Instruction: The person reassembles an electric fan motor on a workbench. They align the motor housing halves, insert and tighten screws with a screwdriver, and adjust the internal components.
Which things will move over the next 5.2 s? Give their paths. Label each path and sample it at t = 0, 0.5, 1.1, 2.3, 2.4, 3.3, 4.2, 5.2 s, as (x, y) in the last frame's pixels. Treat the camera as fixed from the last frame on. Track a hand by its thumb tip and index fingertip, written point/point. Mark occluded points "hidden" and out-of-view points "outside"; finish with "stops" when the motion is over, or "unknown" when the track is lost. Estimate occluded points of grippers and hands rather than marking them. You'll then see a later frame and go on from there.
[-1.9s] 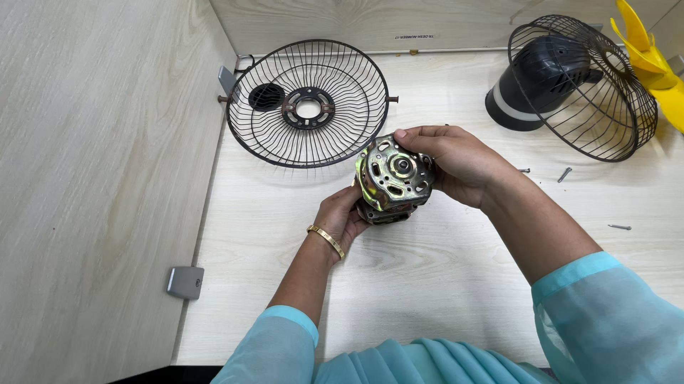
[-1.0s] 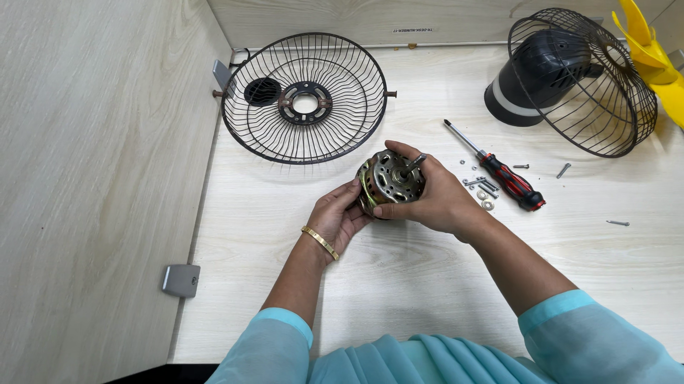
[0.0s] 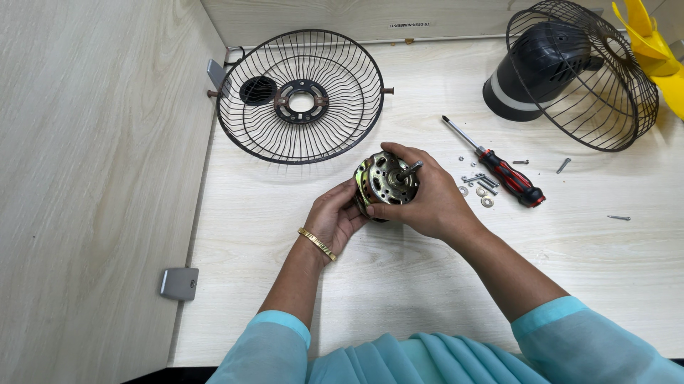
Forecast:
brass-colored fan motor: (386, 183) (384, 174) (401, 152) (408, 181) (406, 178) (392, 174) (395, 173) (390, 166)
long silver bolt: (472, 178) hidden hidden hidden hidden hidden (474, 177) (414, 165)
left hand: (352, 180)/(369, 180) (383, 169)/(380, 172) (403, 139)/(386, 127) (403, 227)/(387, 162) (405, 224)/(383, 159) (398, 217)/(373, 155) (399, 222)/(369, 160) (397, 210)/(371, 157)
right hand: (370, 218)/(386, 151) (418, 165)/(421, 152) (412, 168)/(409, 143) (415, 228)/(407, 155) (417, 223)/(409, 150) (462, 198)/(467, 180) (479, 186)/(480, 177) (416, 173)/(416, 164)

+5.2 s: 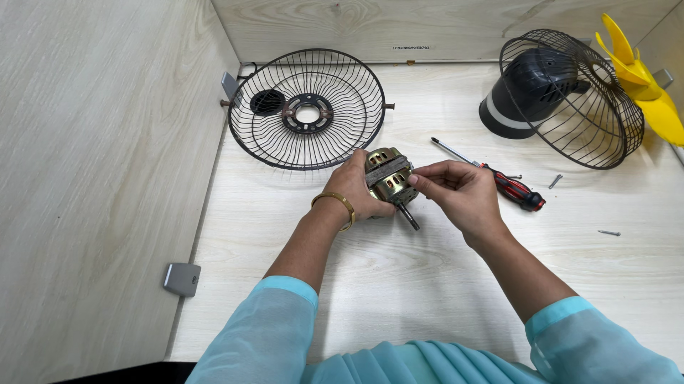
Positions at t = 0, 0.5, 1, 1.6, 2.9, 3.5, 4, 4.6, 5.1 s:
left hand: (394, 218)/(372, 168) (393, 217)/(375, 165) (394, 216)/(374, 163) (389, 223)/(377, 165) (358, 191)/(391, 154) (409, 191)/(354, 170) (409, 187)/(367, 184) (407, 183)/(376, 178) (410, 185)/(382, 182)
right hand: (413, 183)/(414, 175) (428, 191)/(428, 187) (422, 189)/(421, 184) (416, 184)/(420, 172) (400, 206)/(412, 170) (389, 183)/(428, 165) (389, 184)/(432, 144) (458, 189)/(464, 184) (466, 188)/(469, 187)

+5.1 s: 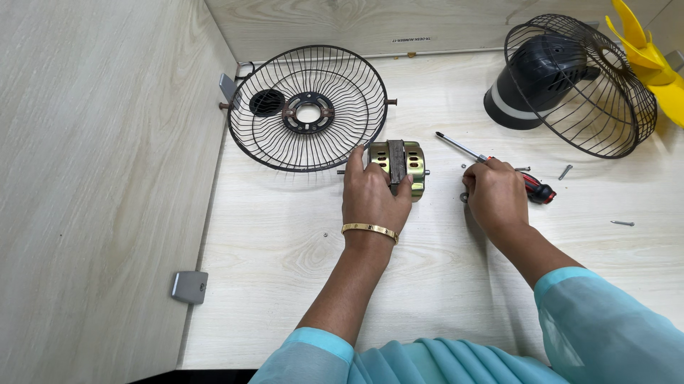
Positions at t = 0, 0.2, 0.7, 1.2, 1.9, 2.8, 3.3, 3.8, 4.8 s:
small silver nut: hidden hidden (423, 170) (417, 175) hidden hidden hidden hidden (411, 182)
right hand: (468, 178)/(470, 177) (467, 175)/(465, 167) (421, 172)/(443, 161) (416, 181)/(436, 167) (409, 184)/(423, 167) (409, 188)/(413, 185) (409, 183)/(417, 185) (407, 181)/(417, 190) (415, 194)/(418, 178)

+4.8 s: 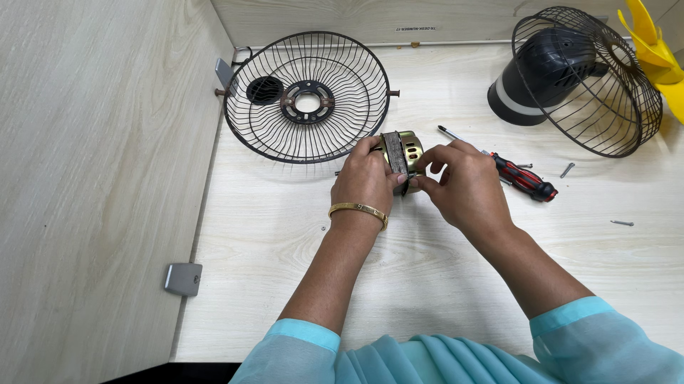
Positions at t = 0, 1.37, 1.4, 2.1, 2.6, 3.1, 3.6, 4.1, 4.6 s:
left hand: (405, 183)/(390, 181) (405, 182)/(390, 180) (405, 182)/(390, 179) (404, 182)/(389, 178) (405, 182)/(391, 179) (405, 181)/(391, 180) (406, 182)/(389, 172) stops
right hand: (417, 188)/(421, 172) (416, 185)/(423, 177) (415, 185)/(423, 176) (425, 176)/(426, 175) (422, 179)/(426, 170) stops

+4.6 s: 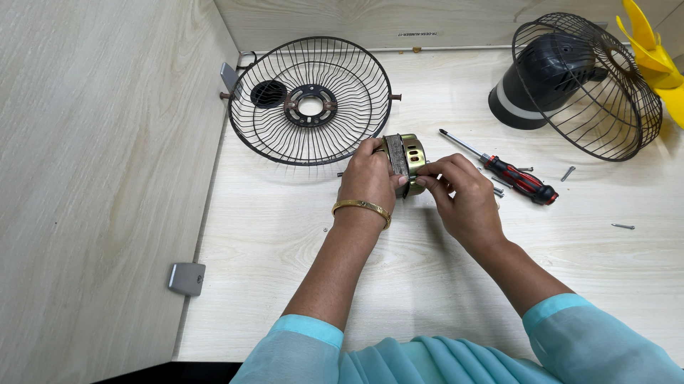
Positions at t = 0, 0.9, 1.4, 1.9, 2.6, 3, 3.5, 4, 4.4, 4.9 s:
right hand: (420, 182)/(423, 176) (414, 181)/(419, 182) (419, 175)/(420, 182) (413, 179)/(420, 179) (415, 178)/(420, 165) (422, 180)/(420, 168) (361, 306)/(348, 265) (341, 272)/(335, 227) (313, 308)/(286, 265) (357, 261)/(360, 235)

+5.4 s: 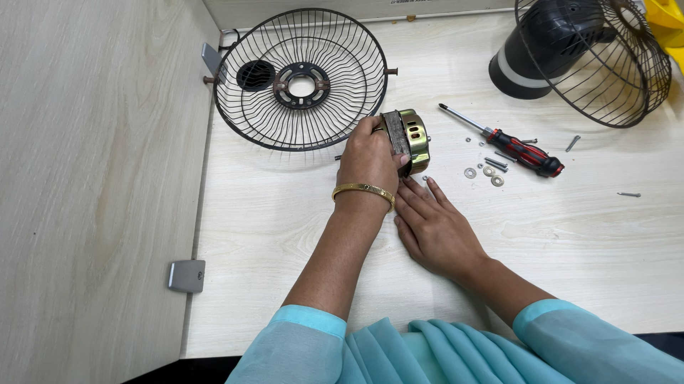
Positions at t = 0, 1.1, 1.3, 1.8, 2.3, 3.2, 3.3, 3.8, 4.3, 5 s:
small silver nut: (425, 178) (437, 182) (439, 182) (433, 151) (425, 145) (415, 151) stops
left hand: (408, 161)/(389, 141) (407, 162)/(389, 153) (409, 158)/(391, 142) (407, 160)/(392, 153) (409, 158)/(392, 155) (407, 158)/(391, 151) (407, 156)/(391, 151) (410, 160)/(387, 141) (409, 162)/(392, 154) (408, 161)/(392, 153)
right hand: (396, 219)/(392, 193) (445, 184)/(452, 180) (443, 186)/(442, 187) (445, 152)/(450, 139) (428, 147)/(437, 132) (419, 160)/(416, 146) (418, 159)/(418, 144) (421, 161)/(421, 149) (418, 162)/(422, 146) (419, 161)/(420, 152)

